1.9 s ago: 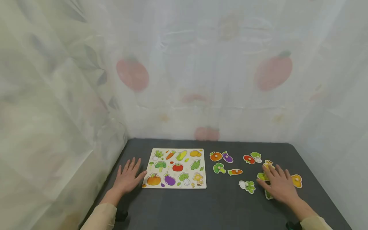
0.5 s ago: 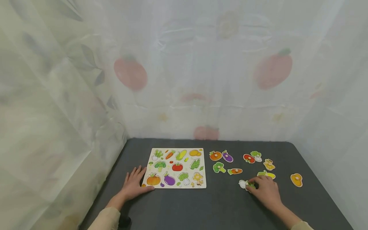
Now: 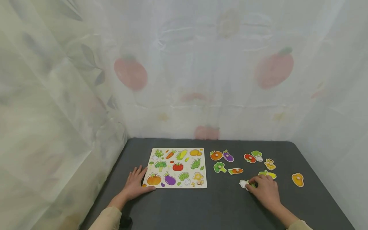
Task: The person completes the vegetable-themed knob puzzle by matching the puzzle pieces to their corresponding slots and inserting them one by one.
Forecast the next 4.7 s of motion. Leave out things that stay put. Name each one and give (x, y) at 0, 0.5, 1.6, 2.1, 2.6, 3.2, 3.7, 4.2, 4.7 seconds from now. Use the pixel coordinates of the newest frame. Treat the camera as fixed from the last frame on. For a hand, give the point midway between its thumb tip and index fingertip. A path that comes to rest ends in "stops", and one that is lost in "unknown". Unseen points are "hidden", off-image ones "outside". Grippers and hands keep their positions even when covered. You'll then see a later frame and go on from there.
white radish puzzle piece: (247, 185) (246, 185) (242, 184) (242, 184) (242, 184) (242, 184) (242, 184) (242, 184) (238, 178)
right hand: (244, 187) (244, 186) (240, 186) (240, 186) (240, 185) (239, 186) (239, 185) (239, 185) (235, 179)

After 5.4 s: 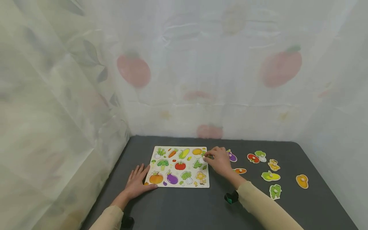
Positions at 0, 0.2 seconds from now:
white radish puzzle piece: (204, 158) (194, 155)
right hand: (200, 159) (189, 156)

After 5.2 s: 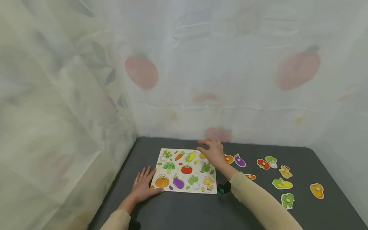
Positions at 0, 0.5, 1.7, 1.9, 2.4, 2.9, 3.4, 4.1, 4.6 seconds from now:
right hand: (194, 146) (211, 147) (241, 157) (243, 161) (244, 172) (245, 177) stops

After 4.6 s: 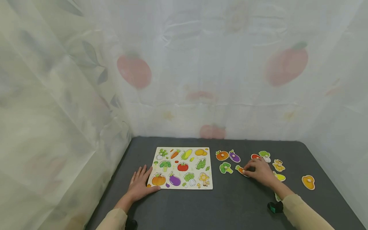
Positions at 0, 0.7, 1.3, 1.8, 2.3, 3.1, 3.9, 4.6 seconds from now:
orange carrot puzzle piece: (242, 171) (241, 173) (241, 173) (241, 172) (241, 172) (241, 173) (241, 172) (209, 155)
right hand: (240, 173) (238, 175) (238, 174) (238, 174) (238, 174) (238, 174) (237, 173) (205, 157)

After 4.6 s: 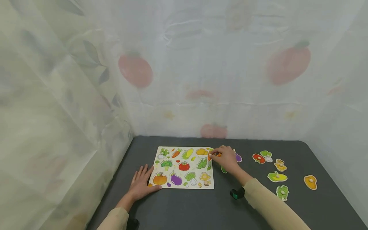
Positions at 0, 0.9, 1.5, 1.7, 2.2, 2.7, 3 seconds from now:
orange carrot puzzle piece: (210, 155) (182, 152) (177, 154) stops
right hand: (206, 156) (177, 153) (173, 154) stops

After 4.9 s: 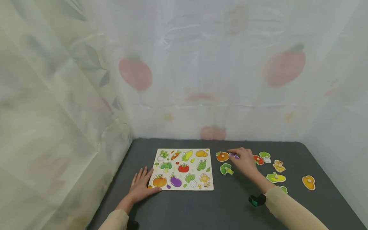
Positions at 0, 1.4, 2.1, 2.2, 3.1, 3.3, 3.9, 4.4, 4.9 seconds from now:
yellow corn puzzle piece: (276, 178) (276, 178) (276, 178) (276, 178) (275, 178) (276, 178) (270, 178) (266, 179) (266, 179)
right hand: (225, 154) (264, 167) (274, 176) (274, 177) (276, 179) (276, 179) (268, 179) (264, 179) (263, 180)

